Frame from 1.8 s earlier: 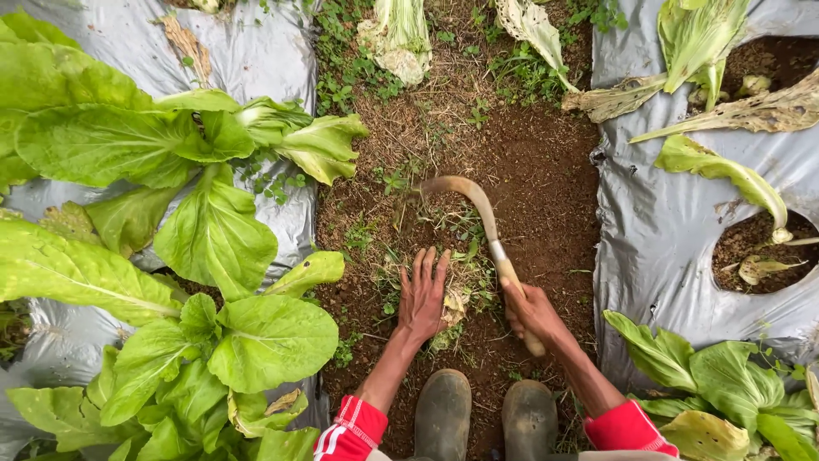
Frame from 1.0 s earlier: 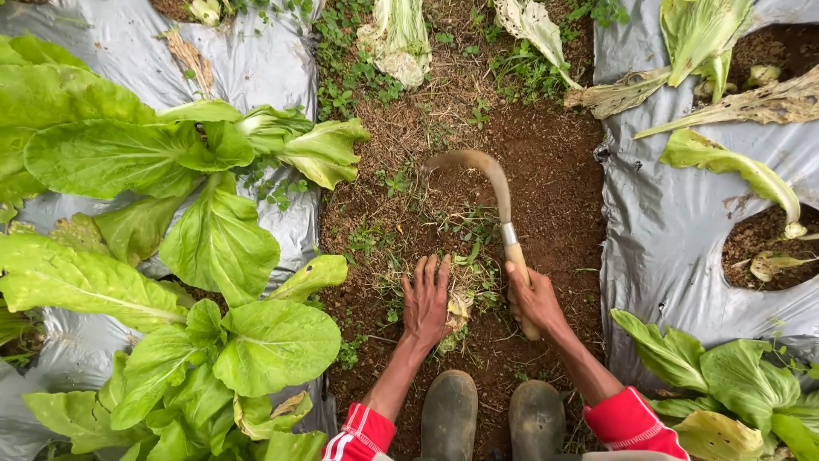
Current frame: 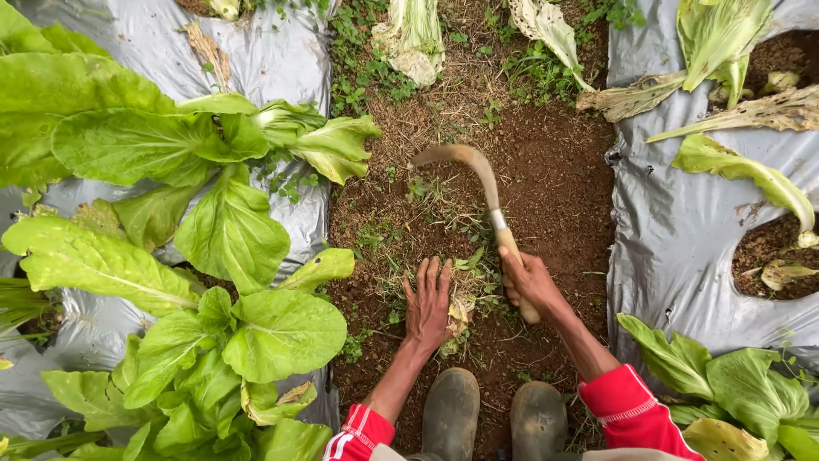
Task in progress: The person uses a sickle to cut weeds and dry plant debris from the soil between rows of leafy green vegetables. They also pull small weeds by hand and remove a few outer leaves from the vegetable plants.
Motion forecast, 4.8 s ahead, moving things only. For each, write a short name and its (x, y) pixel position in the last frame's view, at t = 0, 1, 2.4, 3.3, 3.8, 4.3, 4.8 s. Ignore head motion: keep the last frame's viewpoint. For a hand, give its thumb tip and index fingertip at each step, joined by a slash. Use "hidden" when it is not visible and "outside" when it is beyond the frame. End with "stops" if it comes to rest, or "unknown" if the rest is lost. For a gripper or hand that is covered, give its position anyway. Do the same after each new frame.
sickle with wooden handle: (495, 214) (495, 202) (514, 216) (522, 271) (522, 233) (500, 267) (552, 251)
left hand: (433, 300)/(449, 262) (438, 297)/(457, 257) (475, 318)/(450, 265) (449, 326)/(451, 263) stops
right hand: (504, 250)/(505, 273) (501, 241)/(502, 261) (513, 251)/(514, 276) (539, 310)/(544, 335) (526, 268)/(525, 293) (518, 302)/(530, 322) (558, 288)/(551, 312)

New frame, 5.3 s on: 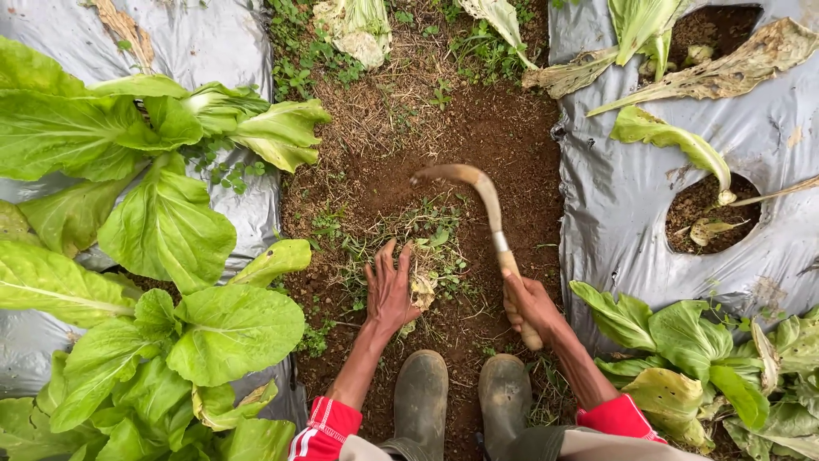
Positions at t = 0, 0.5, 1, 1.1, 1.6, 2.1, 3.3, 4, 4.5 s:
sickle with wooden handle: (498, 236) (480, 222) (459, 234) (467, 220) (473, 232) (447, 213) (469, 224) (500, 230) (453, 232)
pile of cut weeds and dry leaves: (417, 256) (413, 259) (410, 257) (410, 260) (412, 253) (415, 237) (474, 211) (483, 208) (474, 226)
left hand: (415, 306)/(408, 240) (416, 309)/(408, 242) (416, 310)/(408, 240) (417, 310)/(407, 241) (409, 298)/(388, 236) (447, 280)/(405, 227) (463, 273)/(455, 226) (484, 237)/(463, 203) (450, 306)/(432, 271)
right hand: (508, 271)/(506, 297) (484, 258)/(481, 281) (469, 269)/(479, 293) (474, 254)/(478, 280) (489, 266)/(494, 291) (468, 247)/(461, 254) (473, 266)/(476, 280) (498, 275)/(489, 285) (461, 275)/(461, 283)

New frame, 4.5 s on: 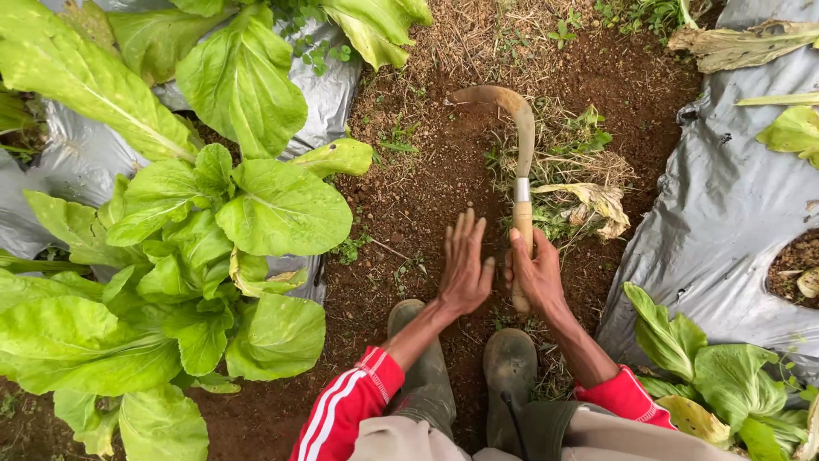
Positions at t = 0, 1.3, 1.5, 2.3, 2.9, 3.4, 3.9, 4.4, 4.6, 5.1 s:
sickle with wooden handle: (522, 184) (474, 210) (454, 213) (480, 197) (469, 222) (480, 182) (464, 181) (466, 187) (503, 191) (493, 213)
left hand: (489, 260)/(483, 219) (433, 273)/(416, 237) stops
right hand: (515, 232)/(510, 241) (464, 271)/(465, 268) (461, 277)/(462, 271) (467, 258)/(467, 254) (466, 286)/(468, 281) (463, 245)/(464, 241) (468, 245)/(469, 240) (472, 252)/(472, 248) (489, 254)/(489, 250) (496, 278)/(496, 274)

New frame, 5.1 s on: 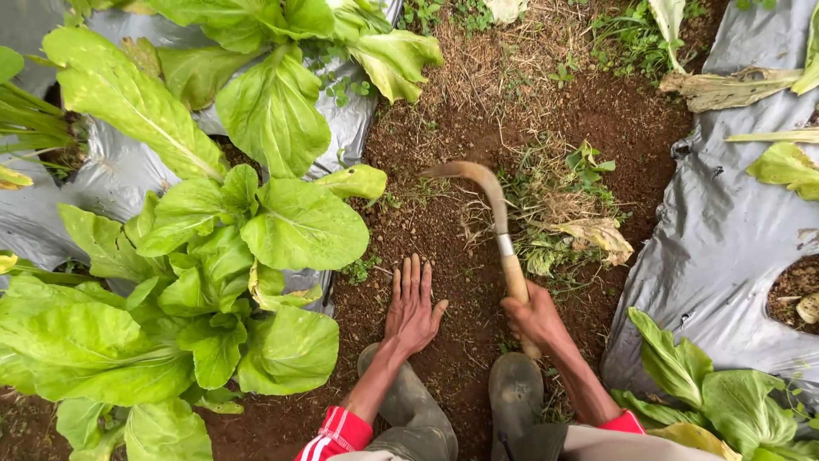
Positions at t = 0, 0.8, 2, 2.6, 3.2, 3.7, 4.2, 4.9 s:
sickle with wooden handle: (503, 239) (474, 224) (464, 249) (476, 247) (498, 238) (519, 227) (522, 233) (523, 234)
small bunch of grassy weeds: hidden hidden hidden (388, 227) (390, 240) (419, 220) (466, 240) (455, 213)
left hand: (448, 301)/(429, 265) (447, 300)/(427, 263) (427, 298)/(427, 277) (369, 264)/(367, 276) (379, 261)/(375, 265) (412, 239)/(402, 226) (472, 250)/(457, 240) (437, 214)/(444, 209)
right hand: (506, 303)/(506, 300) (476, 287)/(477, 285) (479, 309)/(480, 304) (487, 307)/(489, 303) (501, 299)/(503, 296) (517, 289)/(520, 288) (517, 293)/(518, 294) (520, 296)/(524, 297)

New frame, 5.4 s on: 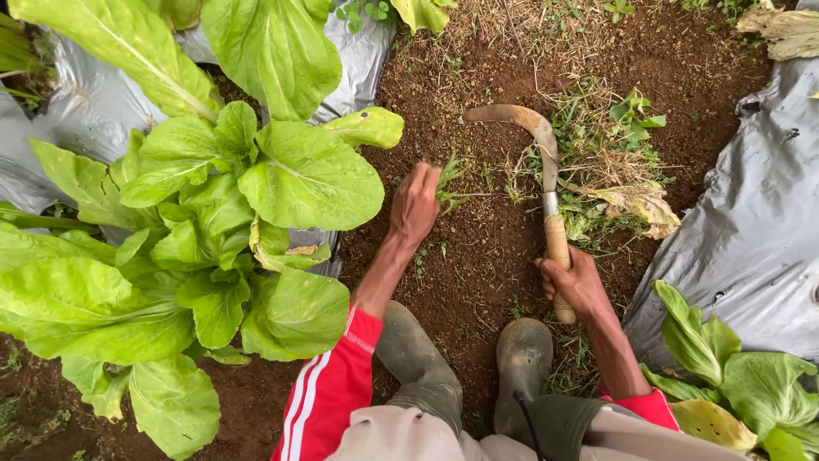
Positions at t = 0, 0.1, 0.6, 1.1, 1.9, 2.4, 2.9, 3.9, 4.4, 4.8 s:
sickle with wooden handle: (550, 199) (550, 198) (550, 198) (551, 200) (547, 199) (552, 202) (554, 204) (596, 184) (591, 179) (591, 179)
small bunch of grassy weeds: (449, 186) (428, 192) (470, 203) (437, 146) (400, 209) (444, 160) (500, 183) (495, 176) stops
left hand: (432, 182)/(440, 176) (414, 192)/(415, 185) (451, 207)/(457, 201) (418, 153)/(421, 144) (381, 226)/(388, 233) (438, 167)/(429, 147) (484, 180)/(486, 173) (427, 74)/(438, 60) (319, 196)/(326, 88) (292, 138)/(314, 106)
right hand: (541, 264)/(545, 265) (541, 263)/(544, 264) (538, 263)/(542, 266) (540, 265)/(544, 265) (536, 262)/(540, 264) (540, 267)/(545, 267) (540, 273)/(545, 273) (577, 237)/(590, 221) (468, 186)/(475, 159) (349, 159)/(346, 146)

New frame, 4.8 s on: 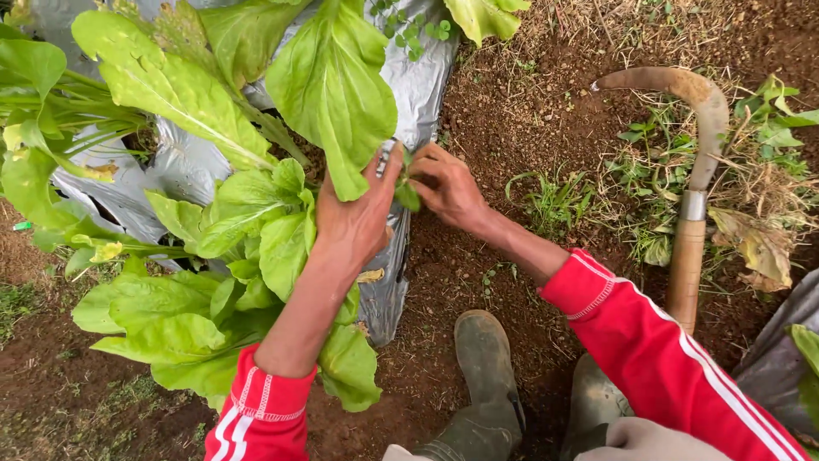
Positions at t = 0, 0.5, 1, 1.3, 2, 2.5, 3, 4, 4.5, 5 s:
sickle with wooden handle: (695, 201) (695, 201) (695, 201) (695, 201) (695, 201) (695, 201) (695, 201) (695, 201) (685, 199) (782, 221)
pile of cut weeds and dry leaves: (717, 179) (717, 179) (717, 179) (717, 179) (717, 179) (717, 179) (717, 179) (717, 179) (717, 179) (699, 177)
small broadleaf weed: (407, 183) (507, 141) (462, 155) (433, 165) (428, 186) (426, 176) (452, 175) (569, 172) hidden hidden
left hand: (351, 181)/(371, 146) (404, 251)/(414, 190) (429, 267)/(388, 246) (426, 269)/(386, 253) (417, 266)/(386, 252) (416, 266)/(386, 252) (418, 264)/(386, 250) (448, 268)/(435, 226) (608, 282)/(598, 191) (641, 230)/(667, 178)
right hand: (408, 189)/(405, 176) (494, 149)/(497, 147) (463, 157)/(453, 157) (444, 166)/(440, 161) (425, 188)/(423, 182) (424, 187)/(425, 177) (436, 174)/(433, 175) (561, 188)/(567, 168) (678, 288)/(713, 283) (714, 298)/(727, 300)

